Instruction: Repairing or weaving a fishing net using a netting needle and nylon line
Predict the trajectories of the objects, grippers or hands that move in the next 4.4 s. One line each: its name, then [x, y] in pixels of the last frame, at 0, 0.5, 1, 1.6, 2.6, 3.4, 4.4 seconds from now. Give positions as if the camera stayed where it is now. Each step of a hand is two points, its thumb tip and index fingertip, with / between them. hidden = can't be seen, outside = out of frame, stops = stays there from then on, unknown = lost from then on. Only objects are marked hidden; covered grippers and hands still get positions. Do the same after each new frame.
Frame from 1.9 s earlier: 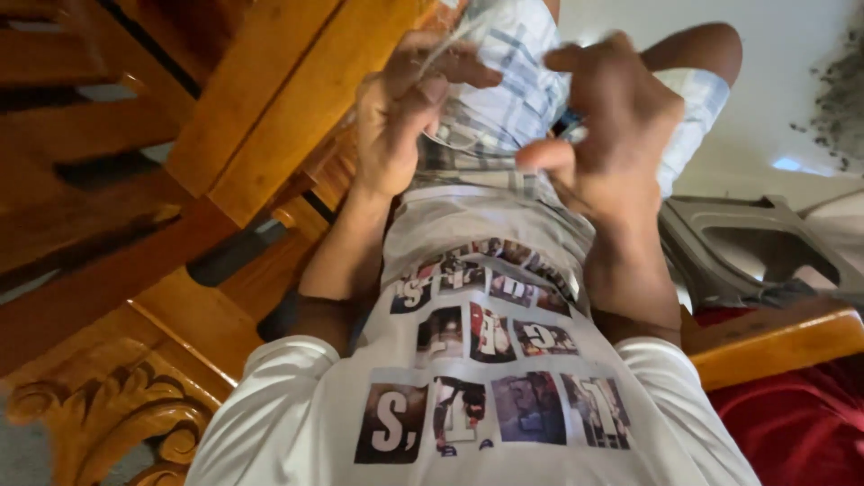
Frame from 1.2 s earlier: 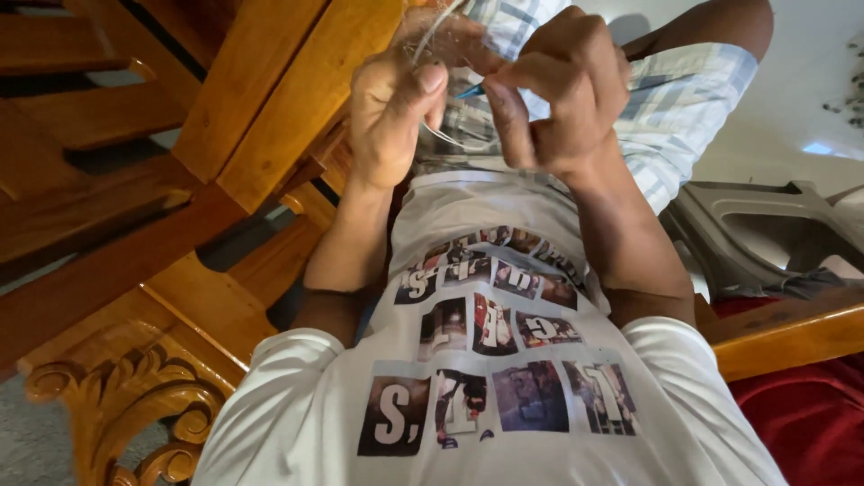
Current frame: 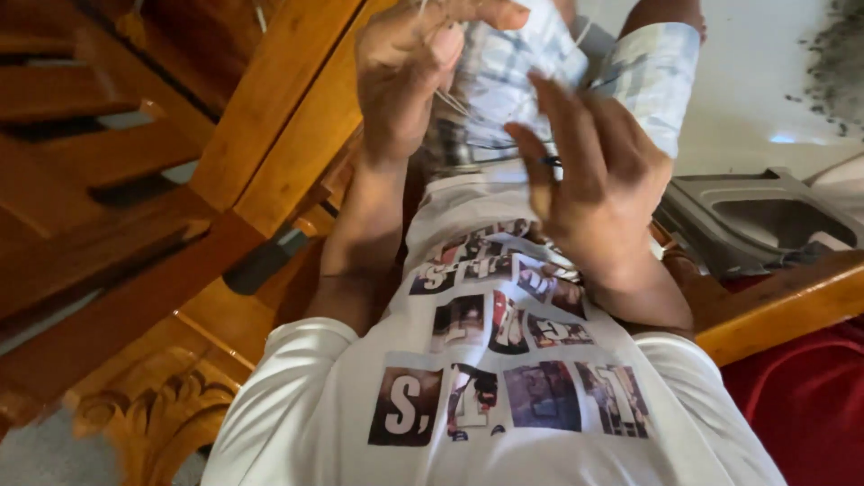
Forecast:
nylon fishing net on a white hoop: [448, 61] [443, 92] [448, 118] [437, 86] [445, 5] [418, 59] [483, 65]
blue netting needle: [551, 161] [588, 170] [535, 175] [547, 23] outside [546, 44] [684, 301]
left hand: [450, 38]/[507, 26] [441, 82]/[491, 66] [429, 117]/[444, 116] [379, 70]/[392, 61] [460, 18]/[414, 16] [462, 76]/[412, 106] [478, 10]/[427, 59]
right hand: [504, 133]/[537, 92] [543, 148]/[530, 145] [498, 147]/[481, 150] [492, 14]/[518, 46] outside [486, 47]/[477, 62] [607, 303]/[622, 288]

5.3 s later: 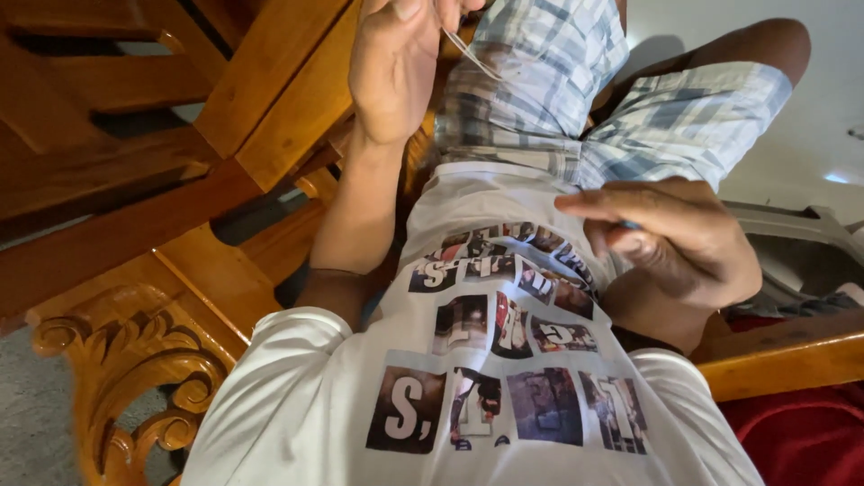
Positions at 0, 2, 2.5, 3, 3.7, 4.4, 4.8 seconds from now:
nylon fishing net on a white hoop: [475, 40] outside outside outside outside [468, 4] [459, 36]
blue netting needle: [629, 225] hidden [524, 9] [373, 328] [545, 53] [599, 113] [740, 161]
left hand: [415, 3]/[437, 31] outside [509, 28]/[453, 31] [538, 9]/[469, 22] [507, 26]/[453, 23] [484, 44]/[461, 61] [498, 58]/[453, 67]
right hand: [618, 244]/[579, 205] outside [576, 4]/outside [391, 284]/[378, 285] [527, 69]/[576, 21] [532, 111]/[584, 55] [659, 142]/[642, 143]

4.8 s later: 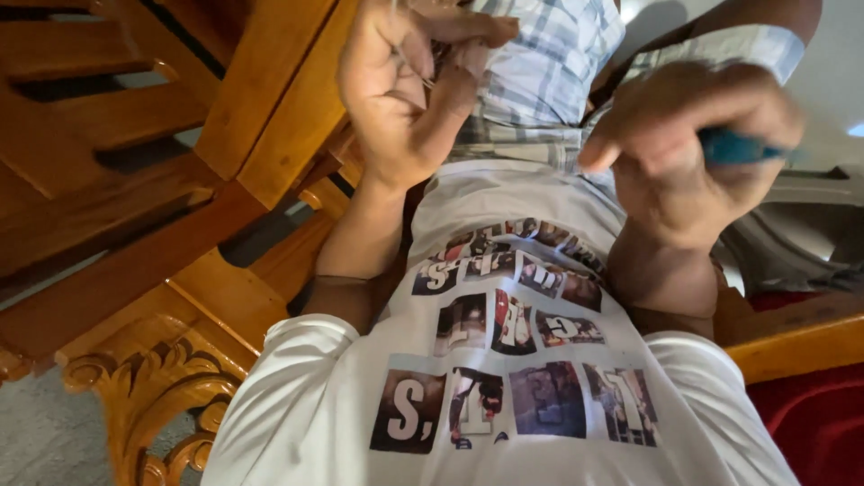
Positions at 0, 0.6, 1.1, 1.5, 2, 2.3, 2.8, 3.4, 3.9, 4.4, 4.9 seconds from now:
nylon fishing net on a white hoop: [432, 40] [435, 55] [447, 59] [450, 52] [408, 67] [410, 52] outside outside outside outside outside
blue netting needle: [736, 146] [606, 149] [549, 188] [531, 189] [550, 146] [531, 160] [529, 150] [531, 155] [561, 20] [608, 21] outside
left hand: [474, 58]/[430, 72] [473, 64]/[428, 78] [472, 79]/[422, 92] [459, 89]/[422, 100] [411, 87]/[367, 98] [420, 78]/[366, 80] [412, 29]/[366, 33] [405, 49]/[357, 56] [409, 55]/[366, 70] [463, 22]/outside outside
right hand: [647, 132]/[632, 134] [540, 105]/[528, 111] [536, 107]/[502, 114] [517, 120]/[490, 122] [479, 105]/[478, 96] [479, 99]/[469, 91] [490, 73]/[482, 61] [470, 100]/[469, 80] [471, 24]/outside [521, 12]/[511, 15] outside

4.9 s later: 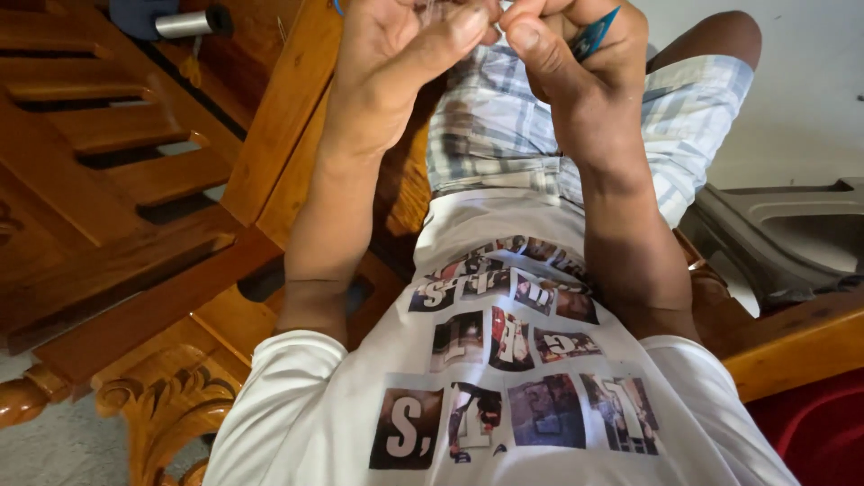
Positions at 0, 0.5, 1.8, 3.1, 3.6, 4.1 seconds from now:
nylon fishing net on a white hoop: [479, 20] [476, 20] [457, 68] [439, 84] [432, 82] [418, 79]
blue netting needle: [594, 35] [588, 14] [589, 109] [529, 185] [530, 181] [497, 195]
left hand: [475, 24]/outside [445, 32]/[454, 24] [466, 96]/[470, 92] [433, 127]/[447, 125] [442, 127]/[444, 116] [410, 93]/[408, 118]
right hand: [519, 29]/[511, 38] [494, 4]/[503, 33] [510, 109]/[496, 111] [481, 146]/[469, 144] [480, 147]/[470, 141] [464, 157]/[452, 143]

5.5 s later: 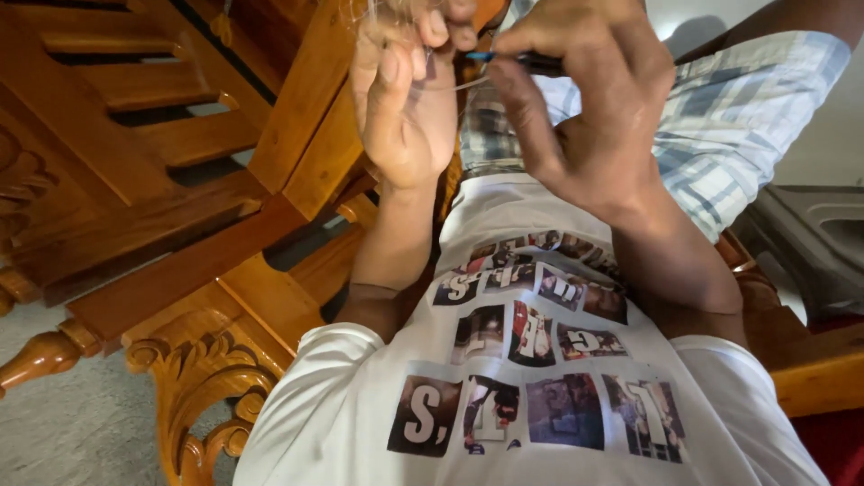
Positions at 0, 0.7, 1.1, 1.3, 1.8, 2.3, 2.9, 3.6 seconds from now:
nylon fishing net on a white hoop: [432, 47] [464, 3] [479, 28] [468, 29] [460, 24] [487, 26] [454, 39] [529, 57]
blue netting needle: [520, 61] [480, 366] [501, 160] [512, 49] [518, 71] [434, 149] [605, 153] [840, 158]
left hand: [399, 59]/[420, 73] [442, 50]/[439, 40] [436, 20]/[441, 58] [444, 35]/[453, 68] [457, 90]/[464, 100] [491, 94]/[475, 70] [463, 141]/[461, 63] [511, 116]/[506, 82]
right hand: [510, 53]/[510, 47] [440, 345]/[443, 309] unknown

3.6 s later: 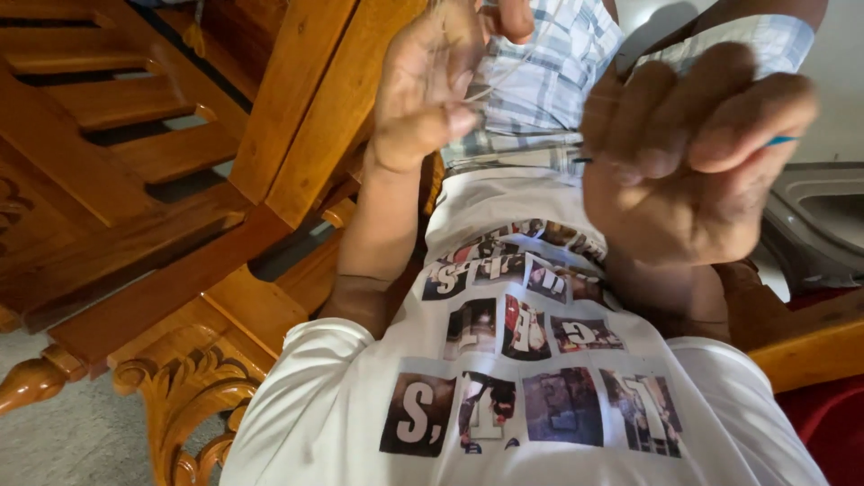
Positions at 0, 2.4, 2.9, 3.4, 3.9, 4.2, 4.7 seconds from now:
nylon fishing net on a white hoop: [486, 54] hidden [417, 14] [400, 29] [397, 53] [388, 60] [386, 63]
blue netting needle: [776, 140] [519, 87] [619, 51] [761, 0] [530, 116] [515, 122] [508, 121]
blue-handled scissors: hidden hidden hidden [620, 66] [442, 77] [435, 78] [434, 72]
right hand: [739, 148]/[700, 160] [526, 50]/[489, 86] outside outside [438, 81]/[452, 63] [435, 76]/[441, 59] [427, 84]/[433, 53]

